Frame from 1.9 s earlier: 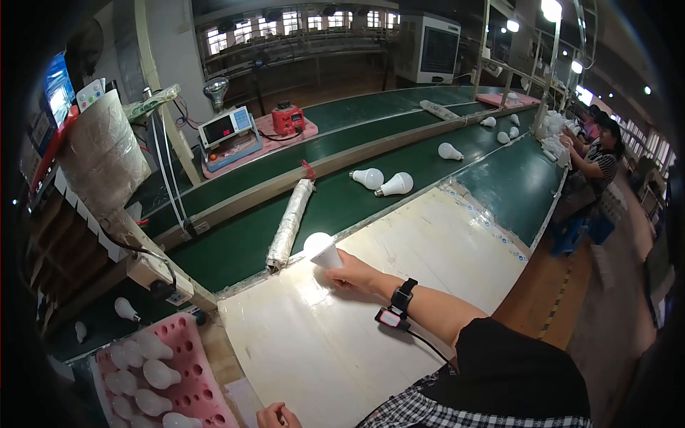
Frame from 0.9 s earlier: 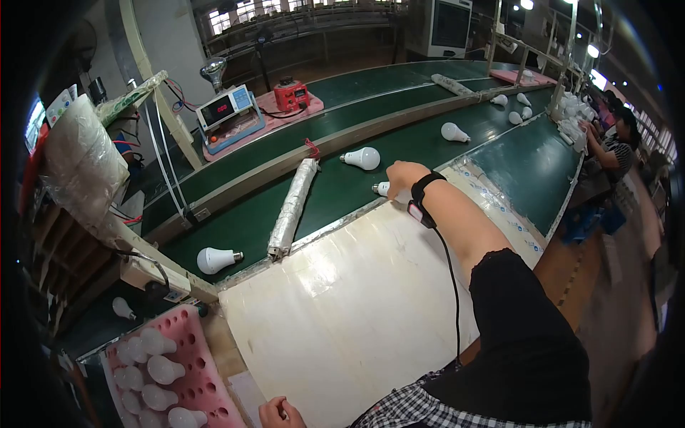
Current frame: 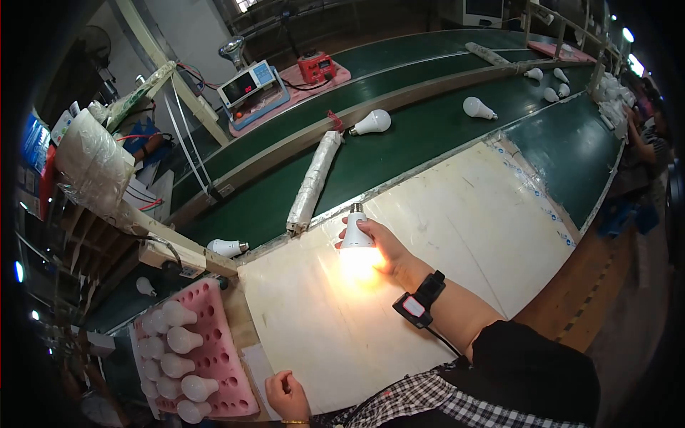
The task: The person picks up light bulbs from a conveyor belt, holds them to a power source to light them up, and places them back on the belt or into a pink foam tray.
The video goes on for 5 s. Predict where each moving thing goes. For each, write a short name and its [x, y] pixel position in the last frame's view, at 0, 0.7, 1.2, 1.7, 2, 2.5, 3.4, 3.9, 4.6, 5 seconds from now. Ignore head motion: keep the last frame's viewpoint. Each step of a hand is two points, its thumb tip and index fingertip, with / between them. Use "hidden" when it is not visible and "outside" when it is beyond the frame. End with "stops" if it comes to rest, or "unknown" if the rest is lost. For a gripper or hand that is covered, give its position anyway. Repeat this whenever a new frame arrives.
white light bulb: [356, 241] [342, 216] [246, 191] stops
white light bulb: [372, 123] [372, 123] [345, 129] [305, 168] [233, 269] [216, 308] [163, 246] [170, 247] [272, 244] [290, 224]
left hand: [290, 379]/[289, 375] [289, 380]/[287, 374] [288, 378]/[287, 373] [287, 377]/[285, 373] [289, 380]/[286, 377] [280, 394]/[277, 392] [270, 395]/[265, 390] [268, 395]/[264, 390] [277, 391]/[277, 388] [277, 390]/[276, 387]
right hand: [359, 224]/[347, 225] [329, 202]/[322, 206] [357, 130]/[356, 128] [329, 154]/[318, 159] [281, 222]/[275, 225] [260, 246]/[260, 248] [204, 215]/[210, 211] [235, 231]/[246, 213] [325, 245]/[318, 244] [324, 248]/[316, 243]

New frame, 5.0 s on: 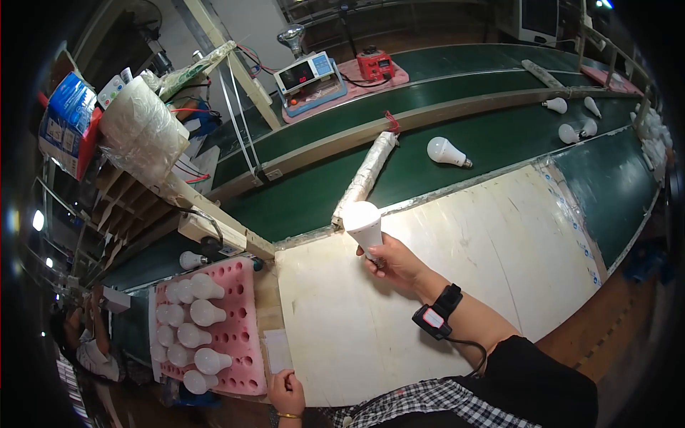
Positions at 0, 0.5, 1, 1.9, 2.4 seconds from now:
white light bulb: [364, 228] [341, 242] [362, 226] [241, 237] [241, 237]
white light bulb: [446, 153] [446, 153] [446, 153] [386, 219] [392, 237]
right hand: [370, 248]/[361, 241] [366, 255]/[358, 246] [361, 239]/[356, 232] [404, 226]/[402, 220] [406, 244]/[402, 245]

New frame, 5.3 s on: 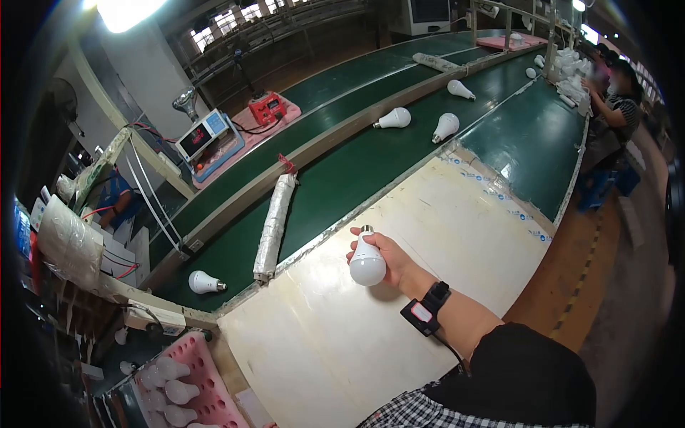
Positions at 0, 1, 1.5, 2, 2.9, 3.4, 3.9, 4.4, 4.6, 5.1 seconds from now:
white light bulb: [367, 260] [219, 270] [177, 269] stops
white light bulb: [445, 127] [445, 127] [445, 127] [393, 193] [313, 287] [272, 269] [205, 242] stops
white light bulb: [394, 119] [394, 119] [394, 119] [394, 119] [394, 119] [394, 119] [348, 170] [319, 203] [337, 250] [349, 271]

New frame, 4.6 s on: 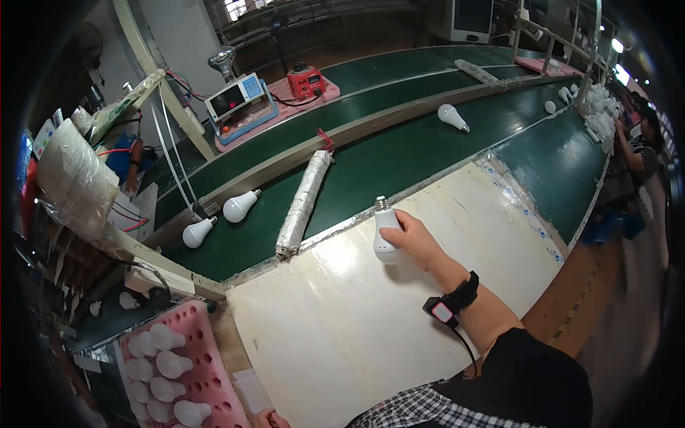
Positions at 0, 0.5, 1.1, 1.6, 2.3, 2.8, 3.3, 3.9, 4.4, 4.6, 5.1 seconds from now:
white light bulb: [386, 233] [395, 257] [390, 251] [396, 245] [401, 262] [398, 250] [396, 252] [308, 223] [249, 202] [249, 202] [237, 228]
right hand: [383, 233]/[380, 222] [394, 246]/[382, 241] [400, 232]/[382, 236] [406, 224]/[384, 224] [404, 238]/[378, 229] [407, 226]/[385, 225] [406, 231]/[387, 222] unknown

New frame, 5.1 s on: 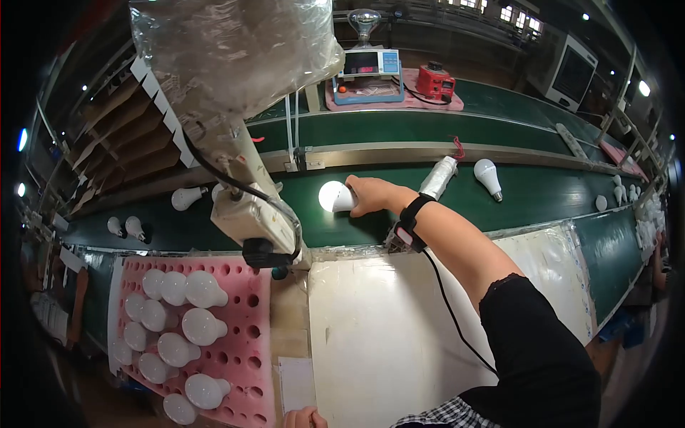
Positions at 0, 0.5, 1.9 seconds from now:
white light bulb: [338, 197] [369, 204] [339, 239]
white light bulb: [488, 178] [488, 178] [477, 218]
right hand: [356, 211]/[353, 191] [375, 218]/[369, 217] [533, 217]/[509, 215]

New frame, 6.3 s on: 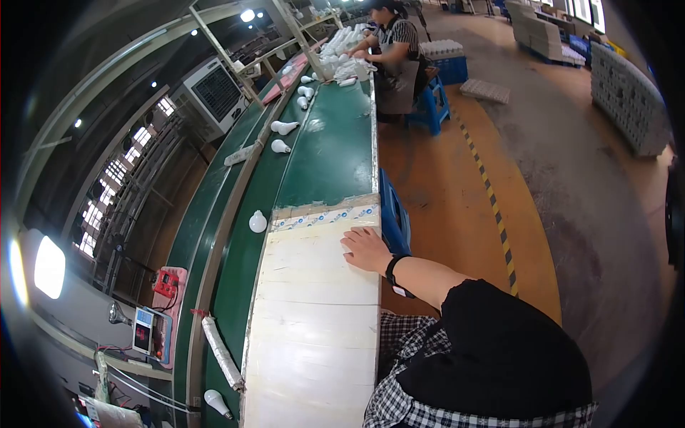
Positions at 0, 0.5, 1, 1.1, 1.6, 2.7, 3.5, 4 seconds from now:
white light bulb: [258, 221] [258, 221] [258, 221] [258, 221] [258, 221] [258, 221] [287, 286] [312, 332]

